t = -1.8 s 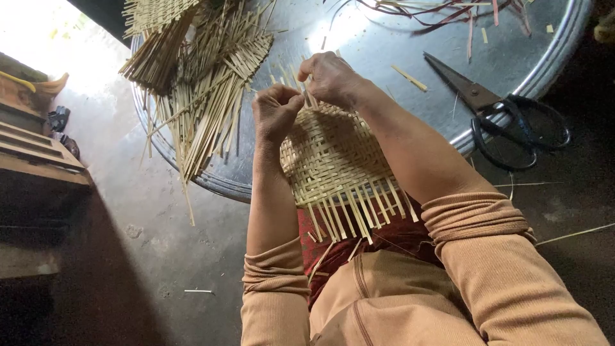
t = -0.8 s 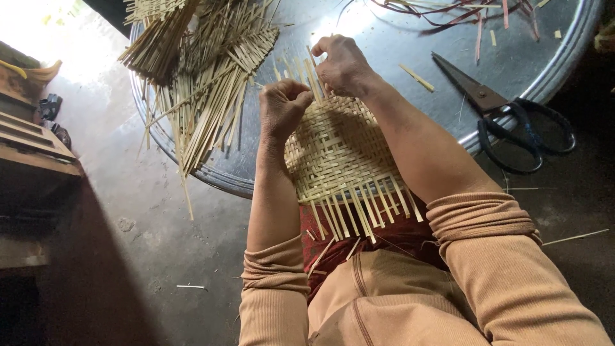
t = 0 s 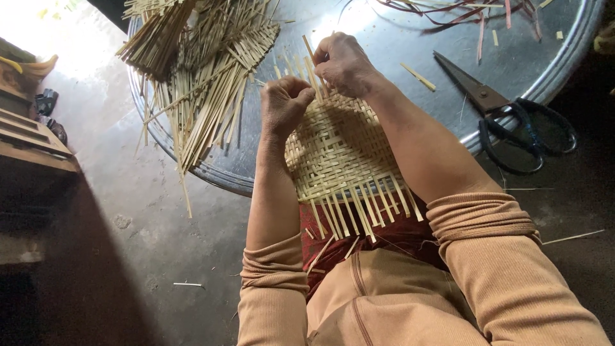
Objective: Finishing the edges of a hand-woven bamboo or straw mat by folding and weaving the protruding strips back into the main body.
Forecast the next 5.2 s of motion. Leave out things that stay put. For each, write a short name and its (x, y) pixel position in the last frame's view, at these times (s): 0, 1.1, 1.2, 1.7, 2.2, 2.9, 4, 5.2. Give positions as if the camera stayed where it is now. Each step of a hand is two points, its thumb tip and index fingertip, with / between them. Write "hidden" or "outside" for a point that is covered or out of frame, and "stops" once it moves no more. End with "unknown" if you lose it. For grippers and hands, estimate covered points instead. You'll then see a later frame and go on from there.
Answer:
woven bamboo mat with protruding strips: (338, 146) (340, 144) (340, 144) (342, 140) (341, 137) (338, 128) (218, 43) (306, 57)
left hand: (311, 91)/(313, 89) (312, 87)/(312, 92) (313, 87)/(313, 90) (310, 86)/(311, 88) (306, 81)/(306, 85) (255, 71)/(250, 67) (199, 80)/(186, 62) (278, 70)/(260, 51)
right hand: (322, 72)/(317, 71) (319, 72)/(316, 71) (319, 71)/(316, 71) (349, 44)/(347, 30) (338, 50)/(346, 13) (333, 42)/(335, 41) outside (364, 19)/(378, 6)

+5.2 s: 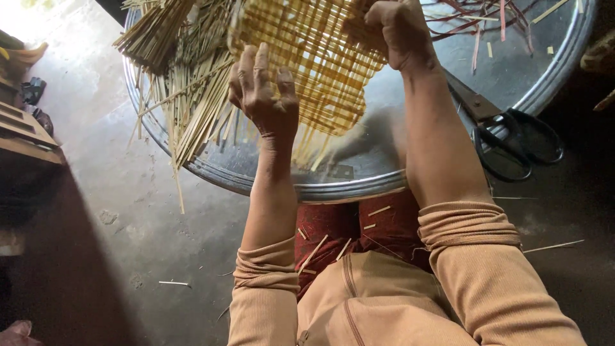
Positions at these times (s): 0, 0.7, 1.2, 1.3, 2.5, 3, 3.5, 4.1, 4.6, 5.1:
woven bamboo mat with protruding strips: (309, 56) (335, 116) (327, 161) (327, 166) (320, 164) stops
left hand: (281, 68)/(264, 47) (265, 104)/(253, 81) (262, 120)/(279, 96) (265, 124)/(275, 93) (266, 119)/(268, 97) (268, 120)/(267, 102) (269, 122)/(266, 104) (269, 122)/(266, 105) (269, 123)/(267, 105) (244, 106)/(257, 108)
right hand: (368, 22)/(382, 10) (370, 54)/(350, 54) (341, 93)/(338, 99) (337, 96)/(316, 102) (312, 105)/(292, 108) (313, 106)/(298, 105) (311, 110)/(295, 104) (307, 109)/(293, 92) stops

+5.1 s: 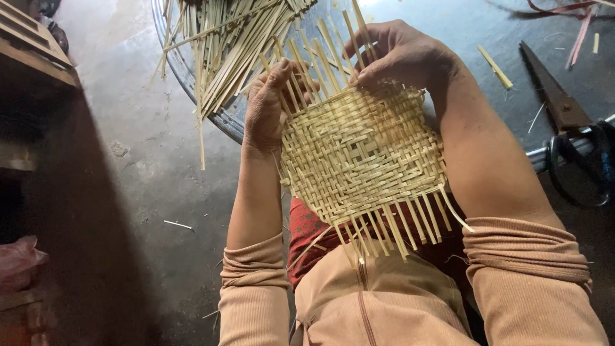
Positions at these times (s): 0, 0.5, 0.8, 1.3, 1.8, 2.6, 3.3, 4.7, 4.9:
left hand: (288, 65)/(301, 69) (318, 93)/(307, 82) (320, 91)/(307, 88) (318, 89)/(311, 80) (315, 84)/(308, 87) (321, 88)/(316, 80) (319, 96)/(314, 78) (317, 97)/(313, 78) (317, 101)/(313, 81)
right hand: (357, 81)/(347, 59) (358, 82)/(347, 59) (358, 82)/(347, 57) (355, 83)/(347, 60) (357, 85)/(334, 42) (358, 82)/(348, 63) (355, 83)/(348, 65) (366, 49)/(358, 54) (377, 51)/(363, 39)

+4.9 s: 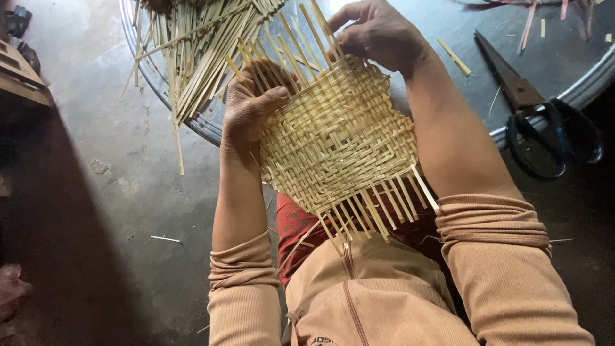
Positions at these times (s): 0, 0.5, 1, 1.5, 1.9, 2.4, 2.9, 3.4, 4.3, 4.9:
left hand: (286, 92)/(282, 74) (285, 89)/(276, 69) (287, 89)/(281, 70) (285, 89)/(278, 71) (286, 88)/(279, 70) (285, 89)/(279, 69) (287, 89)/(277, 71) (289, 88)/(277, 63) (288, 84)/(276, 68) (286, 77)/(273, 64)
right hand: (341, 43)/(328, 33) (324, 58)/(315, 58) (319, 75)/(316, 85) (325, 81)/(310, 85) (327, 82)/(310, 81) (320, 82)/(310, 79) (320, 71)/(293, 59) (321, 73)/(296, 40) (308, 83)/(308, 85) (313, 72)/(307, 72)

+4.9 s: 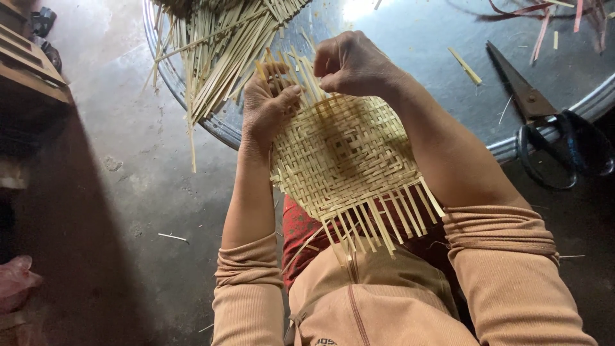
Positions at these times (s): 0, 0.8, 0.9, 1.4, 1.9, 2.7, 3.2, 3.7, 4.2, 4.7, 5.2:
woven bamboo mat with protruding strips: (345, 146) (346, 145) (345, 145) (351, 138) (354, 137) (349, 136) (347, 123) (331, 124) (313, 129) (320, 140) (327, 126)
left hand: (300, 86)/(288, 73) (287, 79)/(271, 59) (282, 77)/(253, 52) (309, 73)/(328, 61) (315, 68)/(314, 44) (310, 85)/(313, 72) (287, 130)/(261, 101) (267, 150)/(235, 126) (246, 172)/(215, 148) (247, 174)/(228, 155) (292, 191)/(275, 161)
right hand: (327, 81)/(321, 82) (325, 81)/(322, 80) (326, 80)/(323, 80) (335, 71)/(329, 71) (341, 69)/(333, 69) (337, 77)/(333, 76) (341, 37)/(362, 46) (402, 89)/(408, 80) (405, 179)/(418, 126) (397, 181)/(403, 153) (394, 185)/(404, 162)

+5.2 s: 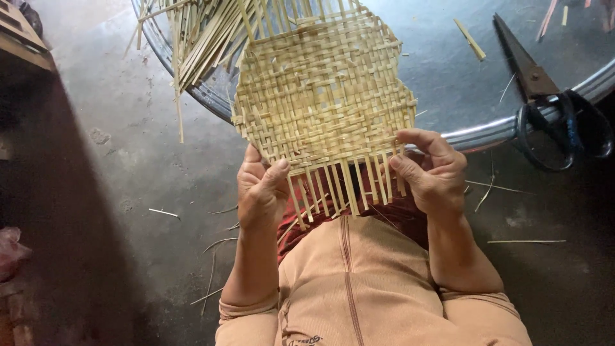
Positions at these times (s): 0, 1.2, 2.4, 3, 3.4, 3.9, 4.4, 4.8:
woven bamboo mat with protruding strips: (322, 92) (315, 111) (317, 128) (270, 108) (234, 178) (329, 132) (340, 129) (348, 135)
left hand: (283, 161)/(266, 129) (281, 184)/(274, 173) (284, 191)/(278, 176) (264, 193)/(246, 170) (210, 206)/(208, 196) (314, 208)/(328, 194) (333, 202)/(341, 190) (331, 203)/(339, 188)
right hand: (390, 158)/(401, 134) (377, 188)/(384, 163) (376, 197)/(371, 185) (376, 195)/(373, 167) (380, 192)/(374, 177) (442, 182)/(429, 148) (431, 162)/(425, 148) (430, 162)/(429, 146)

